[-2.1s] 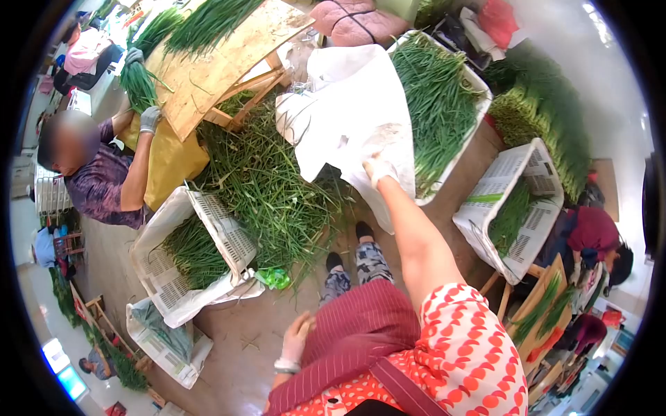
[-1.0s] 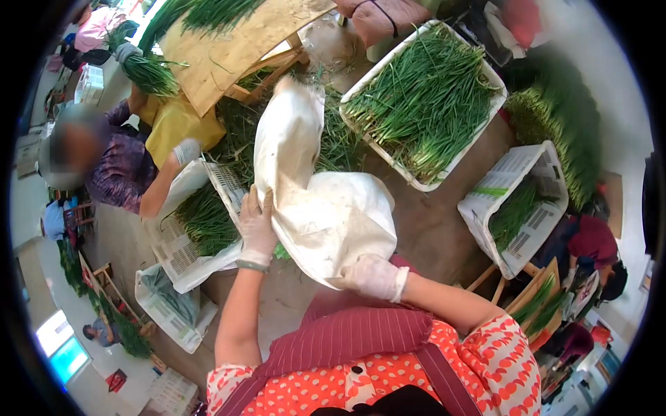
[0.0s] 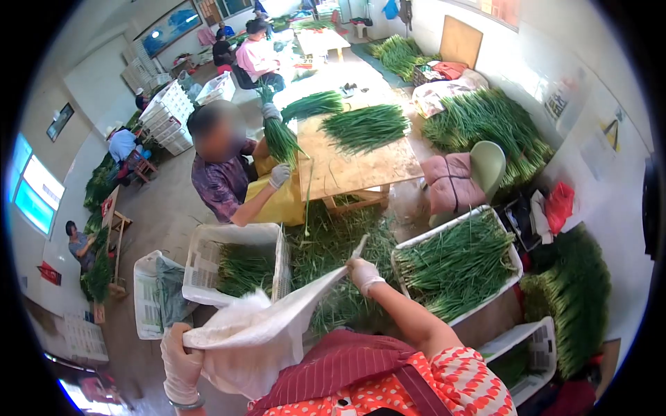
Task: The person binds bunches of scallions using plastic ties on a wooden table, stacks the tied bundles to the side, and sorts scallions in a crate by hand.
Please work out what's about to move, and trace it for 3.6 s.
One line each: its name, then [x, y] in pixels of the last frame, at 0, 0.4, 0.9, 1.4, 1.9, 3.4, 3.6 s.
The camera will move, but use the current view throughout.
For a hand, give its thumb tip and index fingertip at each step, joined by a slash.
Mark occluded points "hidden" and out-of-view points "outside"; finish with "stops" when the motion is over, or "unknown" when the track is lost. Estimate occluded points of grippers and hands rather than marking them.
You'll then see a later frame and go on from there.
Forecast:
white woven sack: [260, 333] [308, 283] [323, 253] [353, 207] [401, 169] [400, 161] [403, 161]
left hand: [195, 340]/[188, 333] [245, 347]/[226, 334] [236, 309]/[235, 307] [271, 300]/[267, 302] [368, 183]/[364, 189] [381, 149]/[380, 156] [384, 149]/[384, 156]
right hand: [350, 268]/[347, 266] [353, 215]/[350, 211] [399, 222]/[395, 216] [395, 184]/[394, 182] [439, 175]/[439, 175] [441, 149]/[440, 151] [444, 145]/[443, 148]

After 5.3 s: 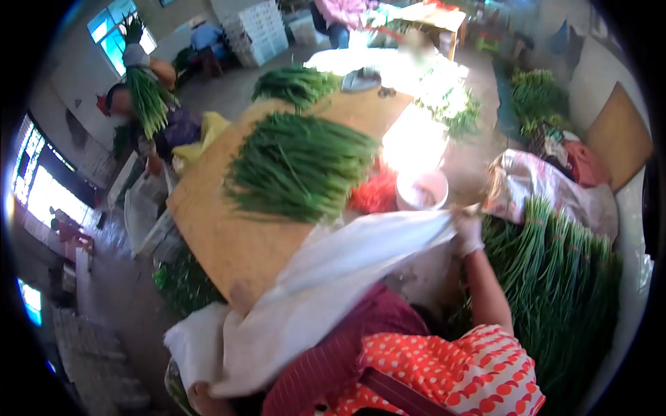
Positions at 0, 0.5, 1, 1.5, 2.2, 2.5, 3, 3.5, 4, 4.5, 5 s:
white woven sack: [312, 286] [315, 301] [316, 310] [261, 348] [310, 313] [311, 291] [324, 296] [326, 302] [301, 286] stops

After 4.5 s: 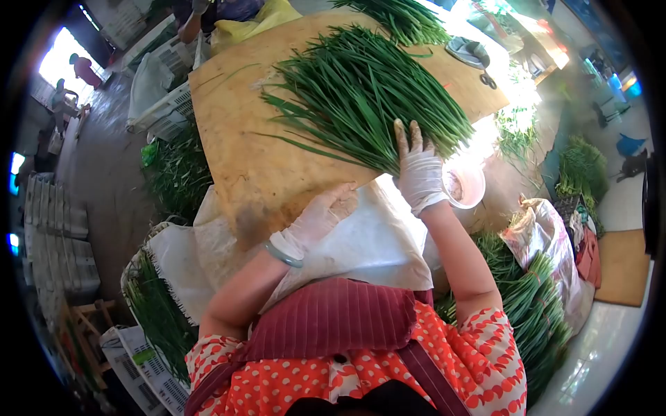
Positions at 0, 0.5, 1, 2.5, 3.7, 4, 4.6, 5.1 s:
bunch of green scallions: [369, 96] [382, 92] [381, 84] [358, 95] [391, 92] [383, 93] [387, 80] [397, 87]
left hand: [354, 205]/[354, 186] [370, 165]/[367, 151] [408, 131]/[365, 112] [406, 134]/[381, 111] [408, 94]/[398, 103] [411, 104]/[390, 109] [416, 83]/[407, 99] [408, 91]/[395, 105]
right hand: [400, 169]/[401, 120] [414, 132]/[420, 114] [409, 165]/[417, 119] [272, 41]/[266, 25] [453, 87]/[461, 94] [416, 91]/[421, 103] [400, 130]/[409, 71] [416, 149]/[410, 147]

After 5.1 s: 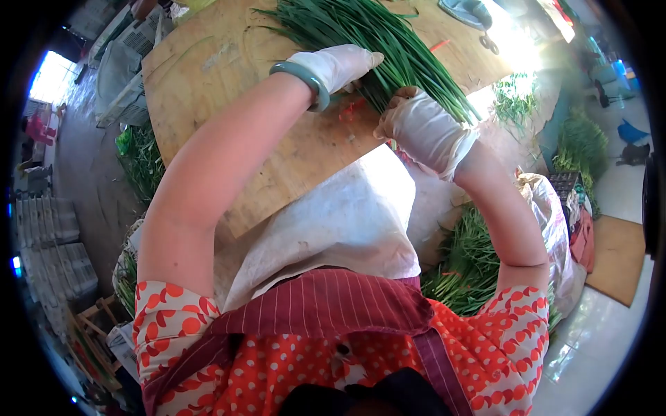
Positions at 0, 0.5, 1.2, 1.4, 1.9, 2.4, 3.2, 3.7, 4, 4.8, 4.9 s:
bunch of green scallions: [375, 50] [371, 50] [372, 43] [372, 43] [372, 43] [372, 43] [372, 43] [372, 50] [348, 66] [173, 143] [171, 145]
red plastic tie: [438, 46] [438, 46] [355, 76] [355, 73] [350, 67] [348, 71] [336, 80] [339, 87] [280, 77] [164, 160] [161, 161]
left hand: [386, 58]/[371, 73] [382, 62]/[371, 79] [336, 79]/[331, 72] [364, 82]/[356, 75] [363, 69]/[360, 66] [362, 70]/[361, 68] [358, 72]/[358, 72] [352, 80]/[350, 80] [286, 73]/[291, 74] [154, 169]/[154, 172] [155, 170]/[155, 173]
right hand: [397, 132]/[389, 129] [339, 103]/[337, 93] [358, 72]/[354, 67] [360, 66]/[357, 62] [380, 50]/[374, 41] [445, 54]/[442, 52] [437, 57]/[433, 57] [443, 58]/[438, 59] [407, 54]/[404, 56] [189, 171]/[176, 174] [179, 177]/[163, 179]

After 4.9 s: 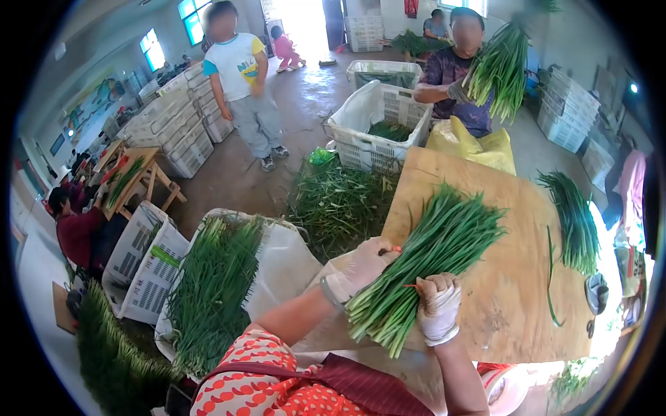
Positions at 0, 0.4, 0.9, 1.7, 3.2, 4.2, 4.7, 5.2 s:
bunch of green scallions: [427, 262] [421, 262] [413, 272] [402, 257] [425, 274] [424, 264] [420, 260] [428, 268]
red plastic tie: [398, 251] [384, 263] [384, 293] [364, 245] [397, 270] [396, 277] [413, 290] [415, 291]
left hand: [396, 256]/[390, 254] [388, 264]/[386, 260] [378, 262]/[381, 264] [369, 244]/[373, 248] [395, 271]/[391, 268] [395, 277]/[391, 271] [409, 287]/[407, 284] [414, 301]/[410, 275]
right hand: [420, 287]/[418, 282] [400, 281]/[394, 275] [404, 301]/[398, 294] [403, 263]/[398, 259] [407, 285]/[405, 281] [402, 280]/[401, 279] [410, 286]/[416, 286] [431, 298]/[427, 303]

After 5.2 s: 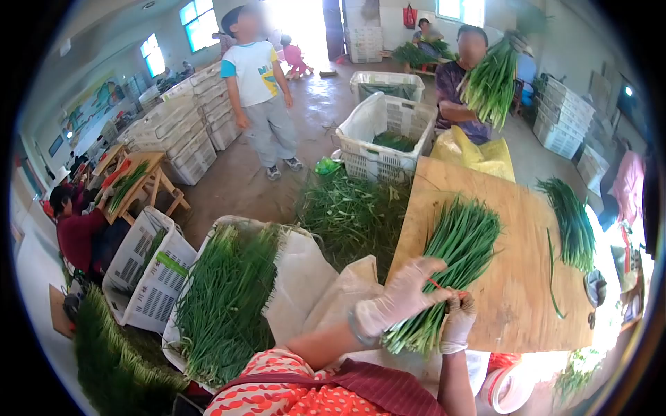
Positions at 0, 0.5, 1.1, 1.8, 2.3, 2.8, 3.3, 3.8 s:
bunch of green scallions: [450, 265] [445, 254] [420, 273] [428, 274] [411, 281] [411, 279] [406, 268] [532, 156]
red plastic tie: [438, 286] [445, 276] [455, 287] [458, 284] [451, 295] [451, 295] [454, 289] hidden
left hand: [442, 293]/[437, 271] [452, 311]/[431, 271] [471, 287]/[470, 261] [458, 293]/[465, 259] [443, 314]/[457, 266] [433, 310]/[444, 262] [432, 306]/[440, 301] [492, 255]/[463, 192]
right hand: [453, 292]/[450, 297] [473, 267]/[467, 267] [469, 260]/[465, 264] [469, 269]/[470, 268] [466, 280]/[479, 263] [459, 258]/[470, 237] [445, 309]/[445, 271] [486, 262]/[496, 231]

